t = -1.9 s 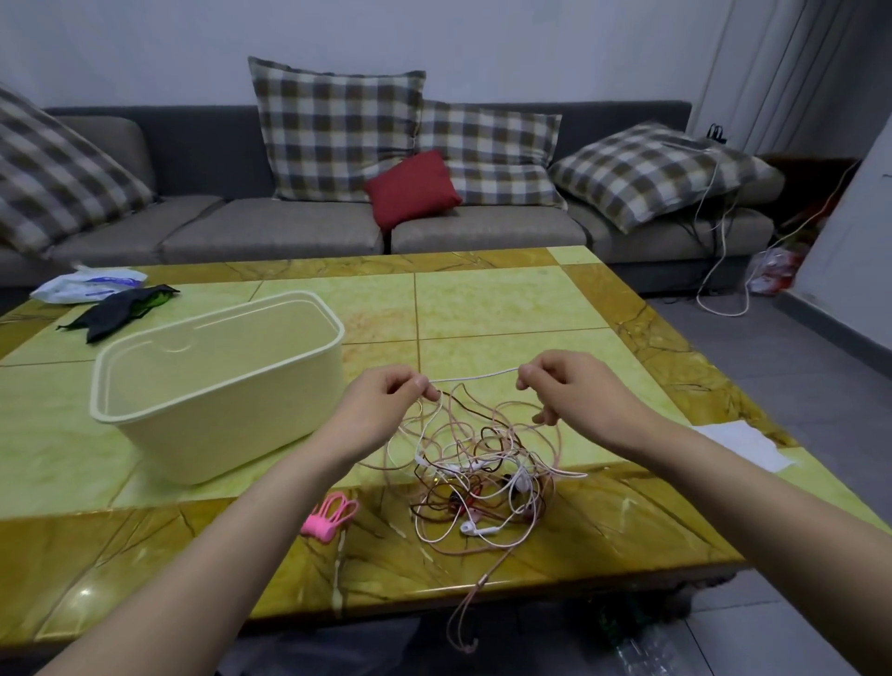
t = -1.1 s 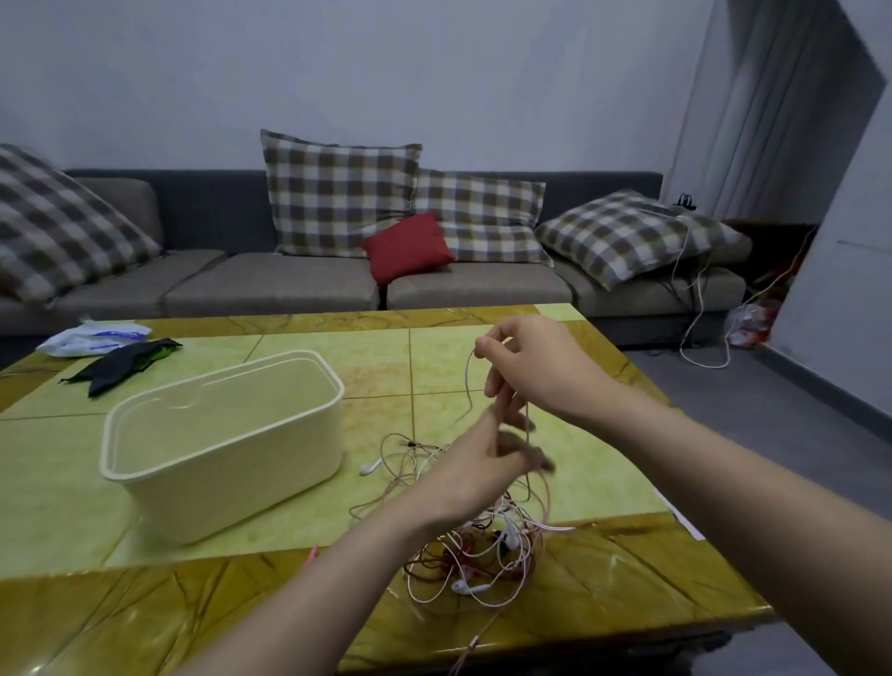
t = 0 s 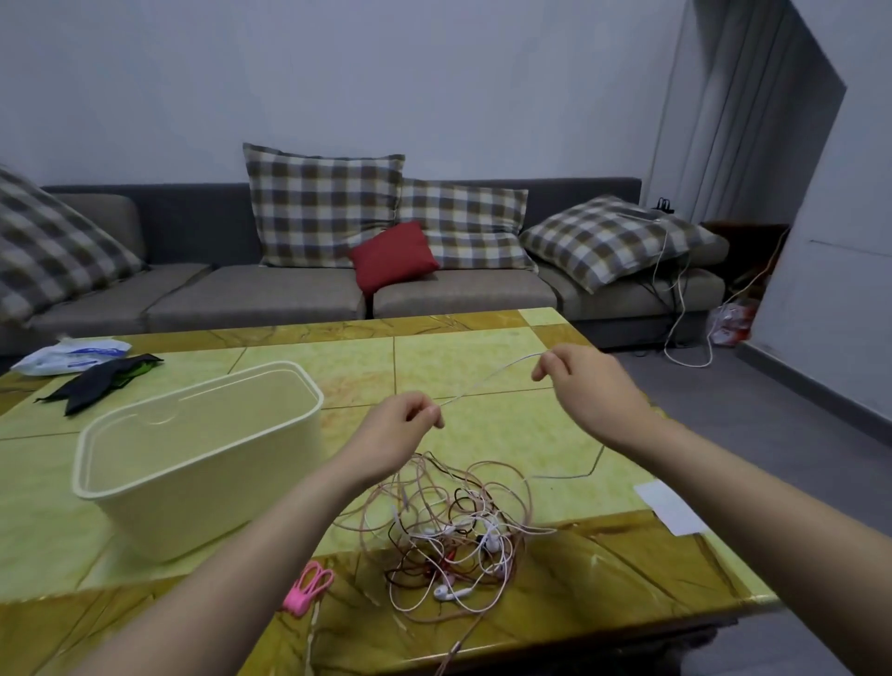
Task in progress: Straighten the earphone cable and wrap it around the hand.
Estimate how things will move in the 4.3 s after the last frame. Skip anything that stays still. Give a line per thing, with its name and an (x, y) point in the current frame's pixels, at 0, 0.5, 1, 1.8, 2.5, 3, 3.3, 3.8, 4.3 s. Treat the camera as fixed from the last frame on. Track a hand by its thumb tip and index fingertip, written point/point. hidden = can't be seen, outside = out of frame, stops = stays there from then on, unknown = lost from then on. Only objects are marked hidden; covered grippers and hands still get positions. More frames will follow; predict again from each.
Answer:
white earphones: (488, 376) (470, 401) (480, 403) (483, 425) (506, 466) (474, 481) (474, 497) (464, 497) (474, 491)
tangled bunch of pink, red and white earphones: (449, 532) (449, 532) (454, 532) (451, 515) (458, 540) (452, 541) (455, 548) (457, 537) (465, 541)
left hand: (438, 400)/(446, 426) (453, 386)/(459, 411) (454, 406)/(457, 432) (498, 390)/(504, 412) (477, 493)/(475, 509) (457, 487)/(465, 483) (476, 485)/(476, 476) (431, 459)/(448, 462) (467, 499)/(467, 490)
right hand: (550, 347)/(534, 373) (557, 400)/(554, 370) (517, 374)/(507, 404) (495, 377)/(480, 388) (541, 414)/(536, 427) (513, 462)/(519, 441) (460, 479)/(465, 472) (489, 482)/(490, 495) (489, 434)/(485, 456)

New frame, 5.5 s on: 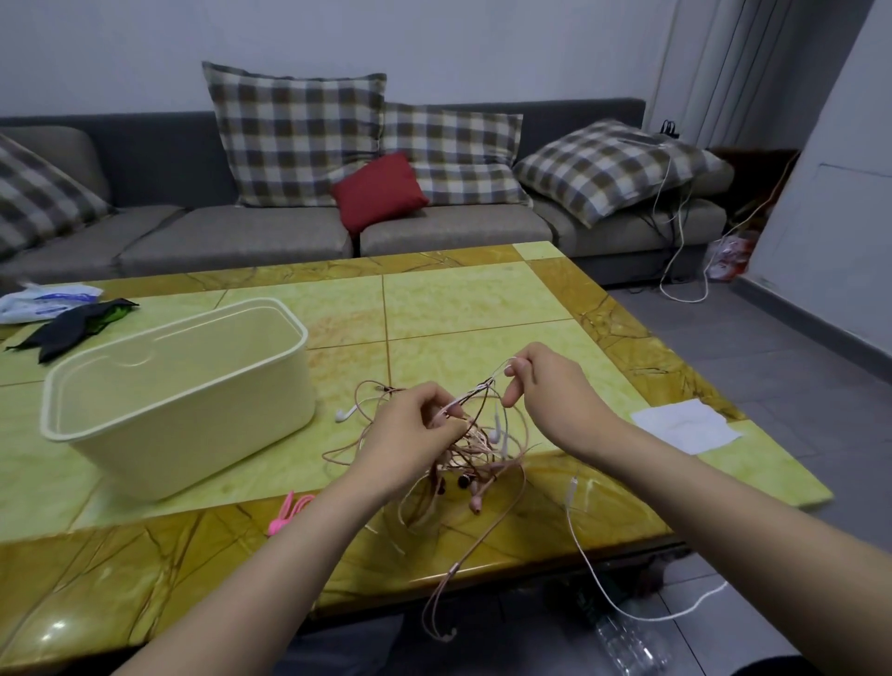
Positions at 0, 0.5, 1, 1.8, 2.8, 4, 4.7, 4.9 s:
white earphones: (471, 404) (453, 419) (451, 417) (478, 419) (457, 436) (467, 453) (448, 460) (448, 451)
tangled bunch of pink, red and white earphones: (460, 457) (448, 471) (449, 470) (455, 481) (448, 478) (446, 475) (439, 487) (442, 486)
left hand: (462, 420)/(462, 419) (443, 416)/(444, 420) (419, 400)/(439, 406) (482, 413)/(489, 431) (451, 382)/(454, 414) (449, 454)/(445, 461) (444, 459)/(440, 463) (454, 456)/(450, 444)
right hand: (517, 355)/(504, 373) (476, 383)/(467, 371) (483, 399)/(476, 420) (491, 385)/(481, 409) (459, 414)/(438, 363) (527, 391)/(512, 396) (457, 433)/(459, 439) (472, 403)/(466, 415)

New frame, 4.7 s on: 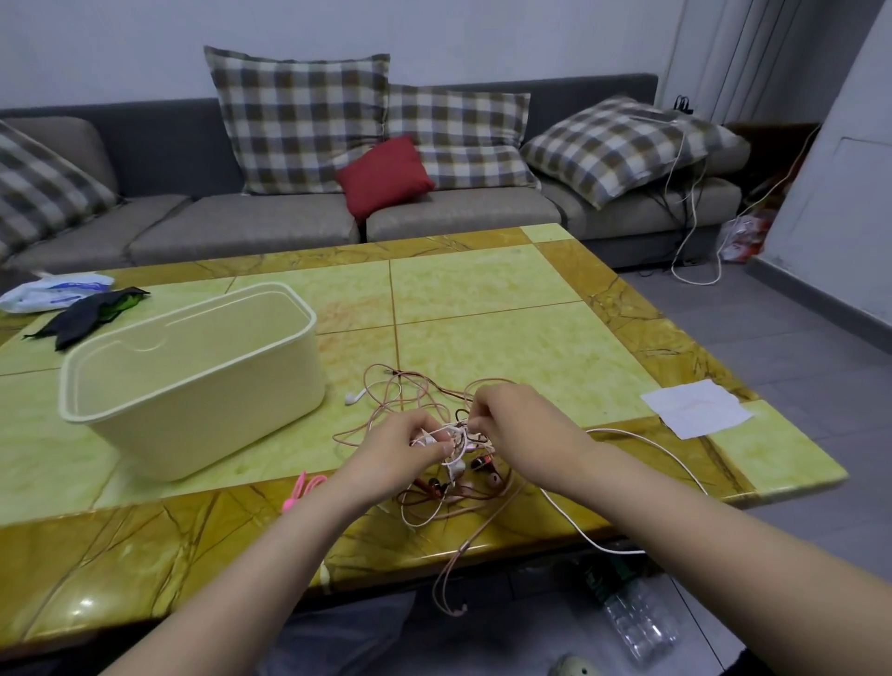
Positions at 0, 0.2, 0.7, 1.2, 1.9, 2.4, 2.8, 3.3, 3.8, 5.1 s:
white earphones: (457, 440) (458, 431) (467, 431) (469, 410) (482, 426) (476, 437) (452, 435) (463, 393) (524, 390) (518, 339)
left hand: (454, 440)/(450, 444) (464, 436)/(460, 425) (480, 452)/(482, 445) (461, 412)/(469, 422) (420, 403)/(421, 433) (391, 415)/(406, 439) (395, 400)/(405, 432) (460, 378)/(467, 367) (427, 377)/(444, 405) (510, 319)/(517, 347)
right hand: (466, 414)/(468, 420) (481, 384)/(475, 395) (489, 371)/(481, 389) (532, 373)/(516, 379) (491, 346)/(482, 376) (505, 402)/(493, 382) (473, 442)/(479, 445) (477, 351)/(470, 376) (567, 286)/(549, 311) (501, 337)/(486, 326)

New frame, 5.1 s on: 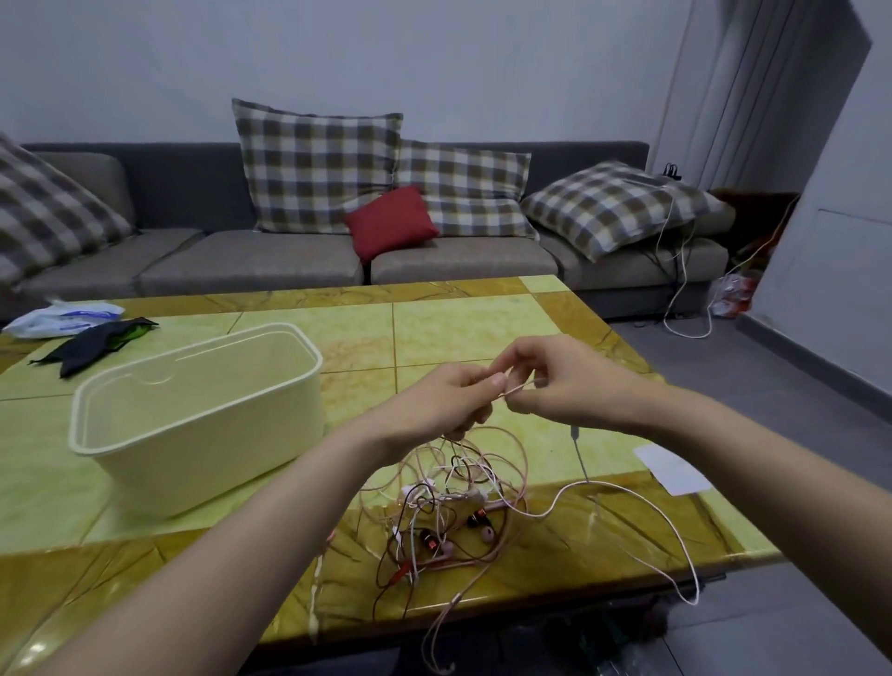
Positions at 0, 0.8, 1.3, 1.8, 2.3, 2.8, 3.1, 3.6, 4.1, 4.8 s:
white earphones: (516, 393) (505, 369) (469, 384) (455, 397) (466, 408) (460, 391) (429, 389) (461, 451) (444, 434) (450, 446)
left hand: (508, 373)/(514, 400) (458, 340)/(474, 364) (487, 338)/(503, 357) (412, 342)/(429, 360) (459, 401)/(469, 451) (427, 332)/(454, 338) (398, 318)/(427, 315) (469, 409)/(485, 446) (441, 386)/(469, 372) (459, 413)/(476, 441)
right hand: (499, 389)/(486, 379) (551, 375)/(545, 391) (434, 426)/(436, 443) (459, 462)/(462, 451) (490, 371)/(482, 401) (504, 403)/(497, 433) (479, 410)/(468, 434) (482, 402)/(484, 423) (485, 412)/(467, 437) (471, 406)/(465, 433)

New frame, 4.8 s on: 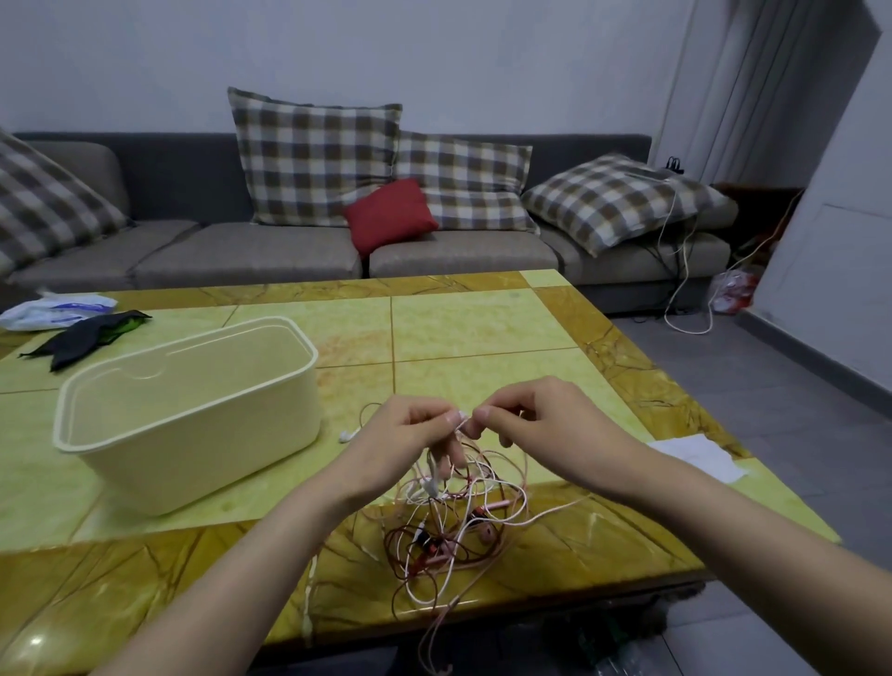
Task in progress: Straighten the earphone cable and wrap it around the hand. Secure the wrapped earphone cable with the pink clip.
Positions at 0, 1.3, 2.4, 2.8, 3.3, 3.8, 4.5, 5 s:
white earphones: (449, 446) (442, 474) (433, 447) (438, 418) (411, 424) (436, 493) (390, 542) (342, 499)
left hand: (458, 411)/(475, 441) (453, 446)/(480, 464) (446, 408)/(468, 425) (423, 373)/(460, 367) (413, 368)/(450, 370) (468, 444)/(488, 487) (427, 476)/(415, 502) (348, 443)/(363, 473)
right hand: (471, 405)/(464, 433) (464, 402)/(475, 428) (469, 401)/(468, 424) (495, 382)/(493, 419) (447, 470)/(436, 482) (471, 427)/(474, 434) (407, 470)/(399, 456) (360, 449)/(361, 457)

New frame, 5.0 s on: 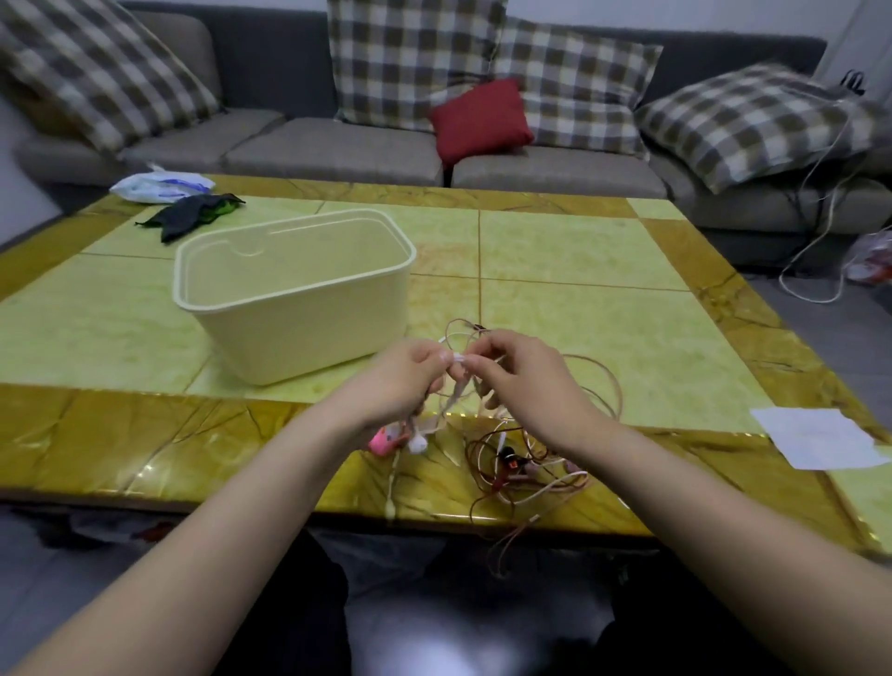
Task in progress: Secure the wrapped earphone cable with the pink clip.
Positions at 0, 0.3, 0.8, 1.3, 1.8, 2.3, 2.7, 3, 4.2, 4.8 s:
white earphones: (438, 401) (384, 363) (392, 361) (419, 389) (430, 397) (428, 385) (432, 393) (435, 383) (408, 351) (413, 351)
bunch of pink cable clips: (386, 439) (378, 434) (388, 414) (423, 409) (436, 407) (443, 401) (449, 409) (458, 400) (413, 417) (421, 417)
left hand: (448, 346)/(463, 379) (372, 343)/(389, 363) (392, 354)/(406, 367) (435, 411)/(425, 404) (453, 415)/(436, 415) (448, 395)/(448, 406) (455, 405)/(455, 416) (460, 387)/(457, 401) (398, 325)/(421, 349) (393, 318)/(416, 339)
right hand: (460, 355)/(460, 363) (399, 437)/(396, 417) (397, 416)/(396, 405) (423, 415)/(420, 406) (451, 413)/(445, 403) (447, 404)/(442, 390) (451, 403)/(444, 402) (469, 370)/(465, 372) (408, 414)/(405, 413) (422, 411)/(420, 415)

